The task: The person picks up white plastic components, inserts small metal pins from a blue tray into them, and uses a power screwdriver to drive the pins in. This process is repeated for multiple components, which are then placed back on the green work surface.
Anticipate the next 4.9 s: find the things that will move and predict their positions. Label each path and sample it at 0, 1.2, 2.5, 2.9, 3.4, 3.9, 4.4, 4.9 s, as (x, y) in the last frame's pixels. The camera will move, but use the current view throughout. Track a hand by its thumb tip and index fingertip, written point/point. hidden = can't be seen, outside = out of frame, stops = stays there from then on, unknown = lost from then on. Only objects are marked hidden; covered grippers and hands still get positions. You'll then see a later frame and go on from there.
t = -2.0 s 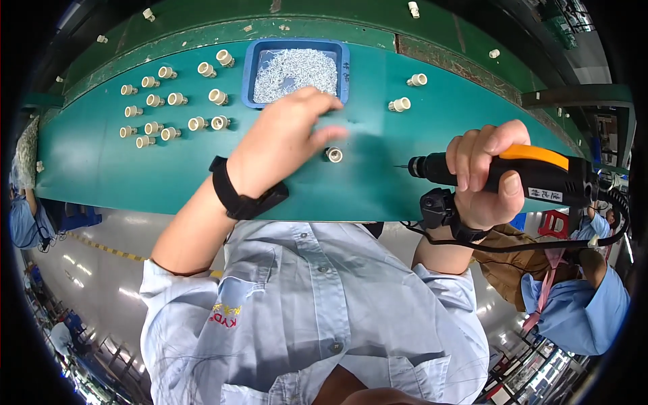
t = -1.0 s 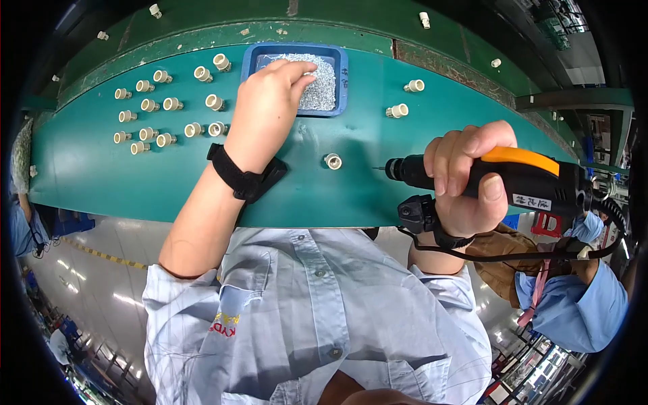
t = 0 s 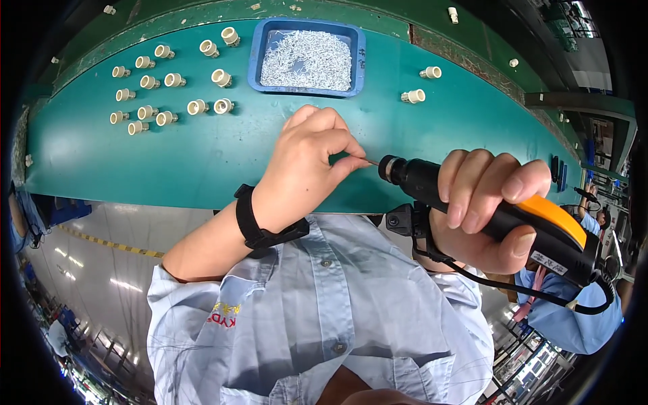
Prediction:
black and orange power screwdriver: (491, 210) (465, 142) (510, 201) (514, 202) (535, 156) stops
white plastic lamp socket: hidden hidden outside outside outside (459, 9) (394, 48) (402, 64)
left hand: (356, 166)/(354, 155) (354, 154)/(355, 139) (310, 77)/(307, 71) (308, 79)/(305, 73) (304, 89)/(303, 83) (305, 93)/(304, 84) (311, 95)/(309, 87) (308, 105)/(307, 97)
right hand: (528, 269)/(518, 188) (416, 114)/(407, 99) (507, 252)/(497, 185) (553, 199)/(501, 162) (480, 52)/(468, 44) (450, 11)/(453, 2) (392, 57)/(388, 43) (398, 72)/(398, 58)

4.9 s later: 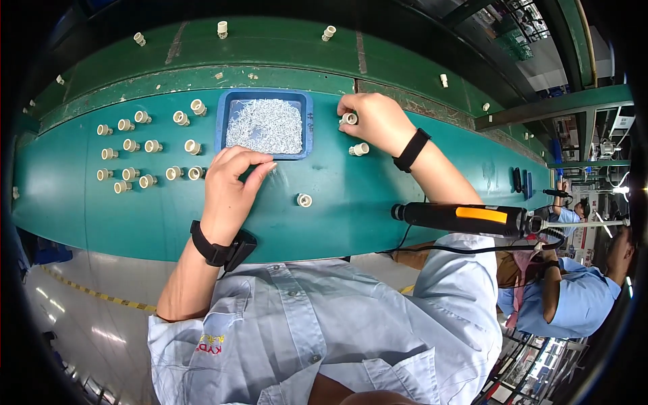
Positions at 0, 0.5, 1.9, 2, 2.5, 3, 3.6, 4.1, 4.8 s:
black and orange power screwdriver: (464, 218) (464, 218) (444, 238) (443, 238) (439, 222) (423, 208) (419, 199) (499, 153) (467, 145)
white plastic lamp socket: (304, 200) (304, 200) (304, 200) (304, 200) (307, 199) (307, 201) (307, 197) (364, 67) hidden
left hand: (268, 167)/(267, 161) (268, 168)/(268, 160) (309, 227)/(311, 220) (310, 227)/(310, 221) (310, 204)/(310, 189) (308, 208)/(312, 193) (307, 205)/(309, 191) (356, 70)/(355, 61) (386, 60)/(388, 53)
right hand: (347, 126)/(346, 114) (345, 132)/(343, 110) (431, 280)/(421, 224) (424, 279)/(414, 223) (413, 242)/(404, 192) (369, 205)/(363, 174) (341, 197)/(345, 167) (521, 147)/(510, 119) (482, 137)/(470, 120)

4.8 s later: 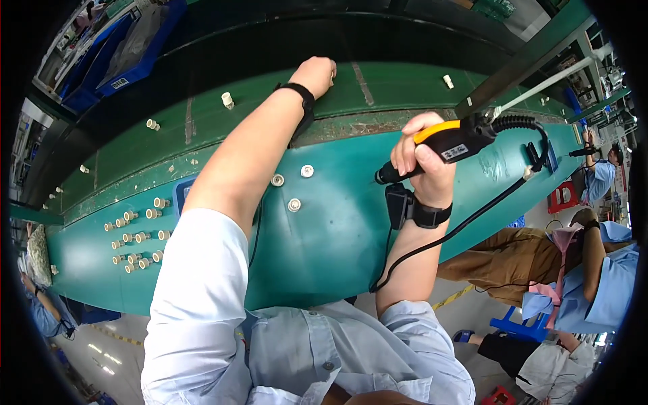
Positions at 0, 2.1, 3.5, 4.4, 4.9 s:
black and orange power screwdriver: (437, 148) (403, 235) (300, 284) (247, 330) (230, 306)
white plastic lamp socket: (333, 73) hidden (227, 269) (227, 269) (243, 263)
left hand: (331, 83)/(332, 74) (250, 271)/(257, 259) (218, 195)/(219, 190) (259, 284)/(254, 277) (263, 266)/(259, 252)
right hand: (419, 146)/(407, 126) (416, 250)/(393, 202) (290, 298)/(292, 255) (260, 375)/(249, 326) (226, 321)/(232, 273)

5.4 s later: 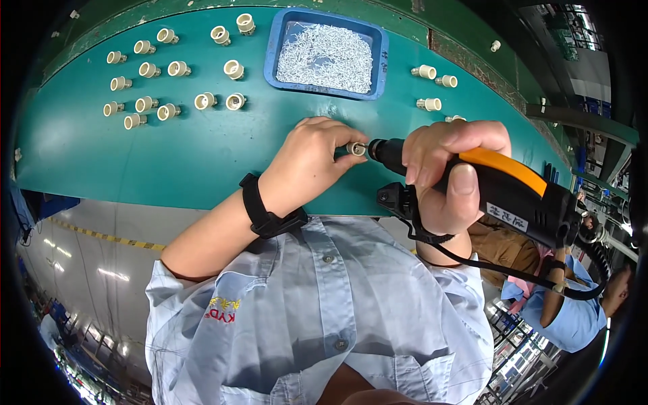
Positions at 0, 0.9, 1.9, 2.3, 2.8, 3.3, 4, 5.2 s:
black and orange power screwdriver: (481, 186) (517, 208) (522, 210) (527, 233) (507, 241) (501, 236) (490, 192) (560, 164)
white plastic lamp socket: (356, 149) (357, 149) (357, 149) (357, 149) (357, 149) (357, 149) (353, 148) outside
left hand: (359, 158)/(361, 142) (338, 76)/(334, 69) (335, 58)/(336, 50) (360, 134)/(368, 124) (361, 177)/(364, 167) (362, 178)/(363, 168) (353, 156)/(358, 140) outside
right hand: (455, 176)/(457, 141) (537, 228)/(534, 182) (540, 220)/(531, 165) (546, 274)/(549, 214) (533, 288)/(538, 234) (530, 284)/(535, 227) (480, 184)/(464, 137) (558, 146)/(560, 134)

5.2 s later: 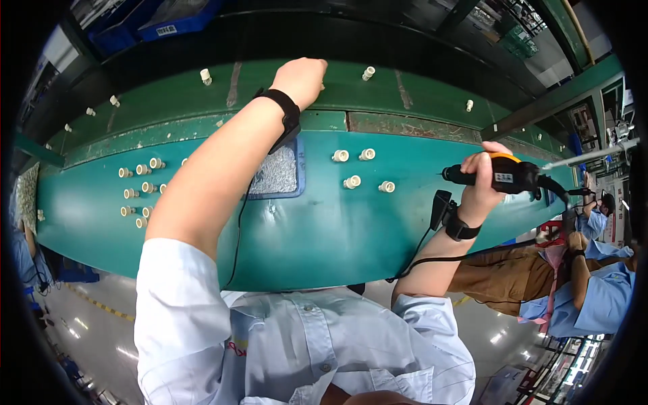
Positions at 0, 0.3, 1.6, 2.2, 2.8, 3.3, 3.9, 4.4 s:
black and orange power screwdriver: (496, 175) (495, 177) (425, 222) (418, 224) (411, 227) (410, 227) (409, 230) (388, 249)
left hand: (321, 86)/(319, 77) (334, 79)/(333, 64) (299, 242)/(301, 228) (308, 246)/(313, 229) (308, 244)/(303, 229) (308, 244)/(305, 227) (279, 175)/(277, 173) (302, 222)/(302, 218)
right hand: (484, 160)/(486, 147) (488, 153)/(491, 149) (412, 206)/(409, 183) unknown

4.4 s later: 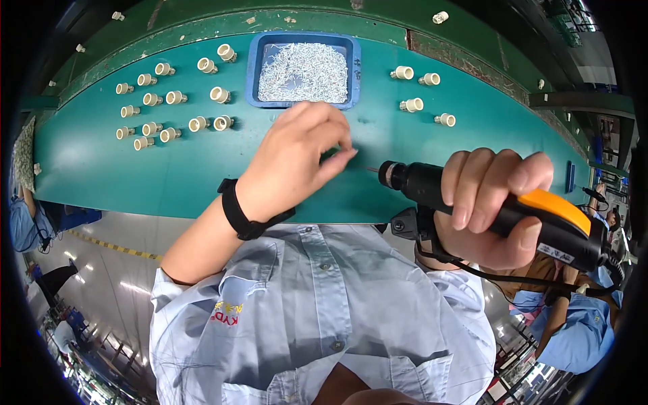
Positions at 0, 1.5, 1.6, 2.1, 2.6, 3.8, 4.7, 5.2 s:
black and orange power screwdriver: (494, 208) (438, 178) (431, 177) (448, 193) (508, 179) (496, 146) (483, 133) (509, 182)
left hand: (344, 145)/(346, 140) (343, 170)/(344, 155) (344, 171)/(345, 156) (344, 173)/(347, 153) (309, 92)/(302, 80) (325, 137)/(331, 127) (333, 152)/(333, 140) (346, 170)/(350, 146)
right hand: (532, 251)/(521, 174) (399, 171)/(405, 134) (400, 164)/(401, 134) (460, 206)/(442, 153) (486, 153)/(481, 132) (476, 137)/(468, 110) (457, 150)/(444, 118) (499, 146)/(481, 122)

